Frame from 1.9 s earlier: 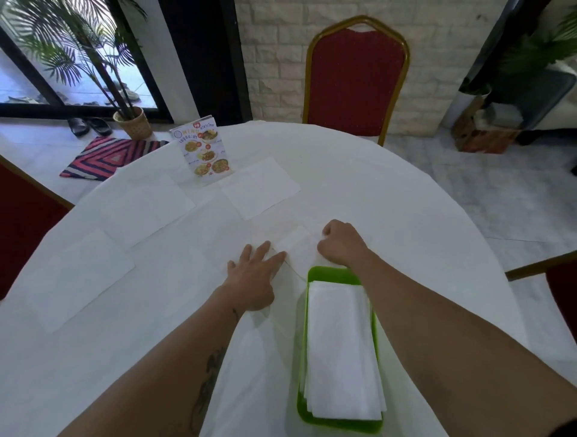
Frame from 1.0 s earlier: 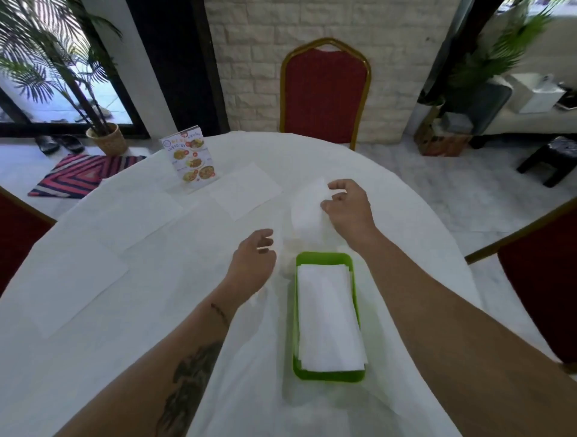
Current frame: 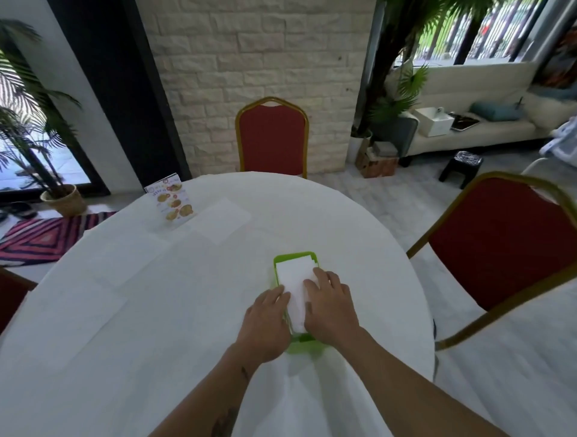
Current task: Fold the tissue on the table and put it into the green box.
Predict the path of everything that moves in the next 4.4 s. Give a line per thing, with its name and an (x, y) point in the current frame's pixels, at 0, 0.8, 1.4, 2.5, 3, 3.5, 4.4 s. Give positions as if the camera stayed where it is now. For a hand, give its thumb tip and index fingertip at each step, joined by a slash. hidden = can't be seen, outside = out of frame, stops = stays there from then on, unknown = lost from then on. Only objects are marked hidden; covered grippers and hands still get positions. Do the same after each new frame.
white paper tissue: (77, 322) (77, 322) (101, 326) (137, 366) (145, 371) (146, 373) (302, 286)
left hand: (287, 319)/(287, 286) (155, 323)/(163, 303) (93, 383)/(102, 352) (82, 401)/(101, 374) (107, 436)/(130, 384) outside/(129, 390) (266, 327)/(276, 295)
right hand: (307, 306)/(307, 288) (213, 308)/(210, 288) (147, 364)/(158, 338) (121, 409)/(146, 372) (156, 380)/(172, 355) (153, 378)/(150, 382) (321, 289)/(317, 286)

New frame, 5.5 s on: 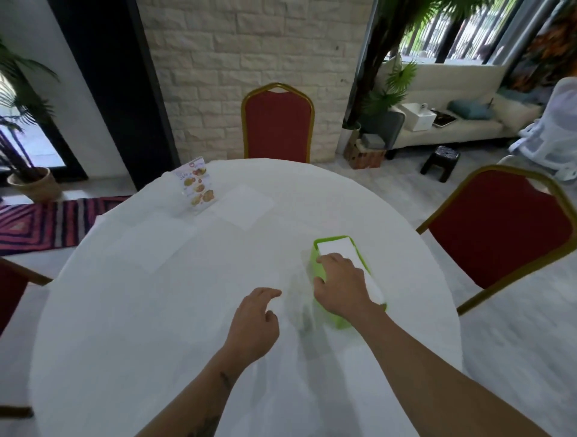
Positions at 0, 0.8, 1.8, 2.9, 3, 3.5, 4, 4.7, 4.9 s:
white paper tissue: (155, 241) (155, 241) (230, 315) (229, 359) (231, 362) (224, 365) (242, 351) (342, 273) (340, 274)
left hand: (268, 311)/(281, 290) (142, 288)/(146, 265) (197, 378)/(219, 351) (198, 413)/(223, 378) (200, 413)/(225, 381) (194, 425)/(213, 389) (205, 404)/(220, 370) (318, 294)/(322, 269) (328, 296)/(332, 272)
right hand: (318, 277)/(318, 259) (189, 299)/(193, 282) (242, 322)/(242, 315) (243, 367)/(238, 369) (236, 365)/(230, 361) (226, 377)/(229, 374) (251, 361)/(245, 363) (366, 270)/(358, 267) (366, 271)/(363, 256)

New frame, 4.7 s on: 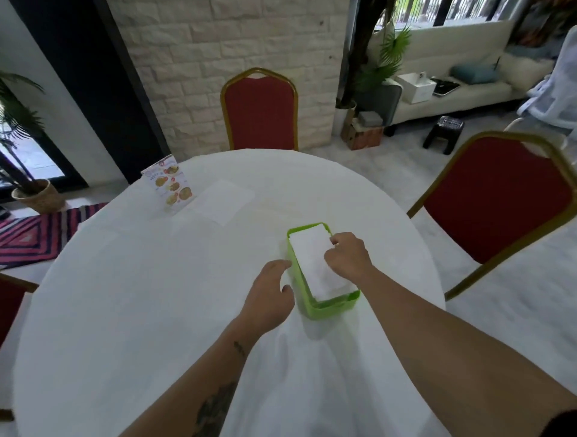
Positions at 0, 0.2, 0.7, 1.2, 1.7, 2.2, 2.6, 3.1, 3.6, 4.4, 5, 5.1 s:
white paper tissue: (319, 261) (319, 262) (314, 261) (332, 260) (332, 260) (332, 260) (332, 260) (332, 260) (332, 260) (332, 260) hidden hidden
white paper tissue: (223, 201) (223, 201) (223, 201) (223, 201) (223, 201) (222, 201) (215, 228) (211, 270) (192, 307) (210, 312) (318, 257) (322, 261)
left hand: (285, 286)/(289, 260) (297, 287)/(302, 262) (305, 290)/(308, 265) (230, 273)/(243, 255) (194, 245)/(202, 230) (219, 225)/(220, 210) (211, 262)/(216, 244) (196, 314)/(207, 292) (163, 349)/(162, 316) (176, 352)/(179, 323) (276, 285)/(272, 260) (292, 290)/(288, 265)
right hand: (335, 258)/(329, 255) (337, 258)/(336, 242) (329, 279)/(321, 265) (264, 258)/(257, 245) (236, 254)/(236, 238) (244, 240)/(245, 222) (247, 244)/(253, 220) (225, 268)/(234, 259) (197, 332)/(202, 305) (218, 313)/(214, 316) (336, 259)/(332, 259) (339, 263)/(335, 257)

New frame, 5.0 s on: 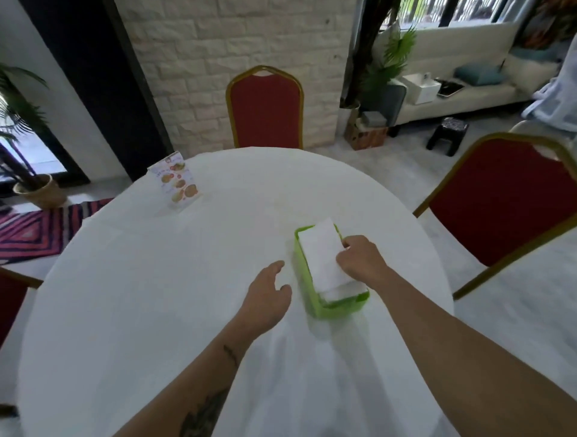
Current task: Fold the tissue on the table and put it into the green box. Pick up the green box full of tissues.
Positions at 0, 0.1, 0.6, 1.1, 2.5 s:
white paper tissue: (327, 257) (332, 261) (334, 257) (337, 260) (378, 239)
green plastic tissue box: (330, 271) (330, 271) (330, 271) (330, 271) (370, 248)
left hand: (286, 285)/(281, 260) (302, 290)/(297, 265) (331, 290)/(327, 268) (315, 280)/(327, 264) (385, 253)/(361, 233)
right hand: (346, 259)/(342, 260) (349, 263)/(345, 257) (342, 277)/(338, 265) (352, 267)/(340, 252) (396, 246)/(384, 237)

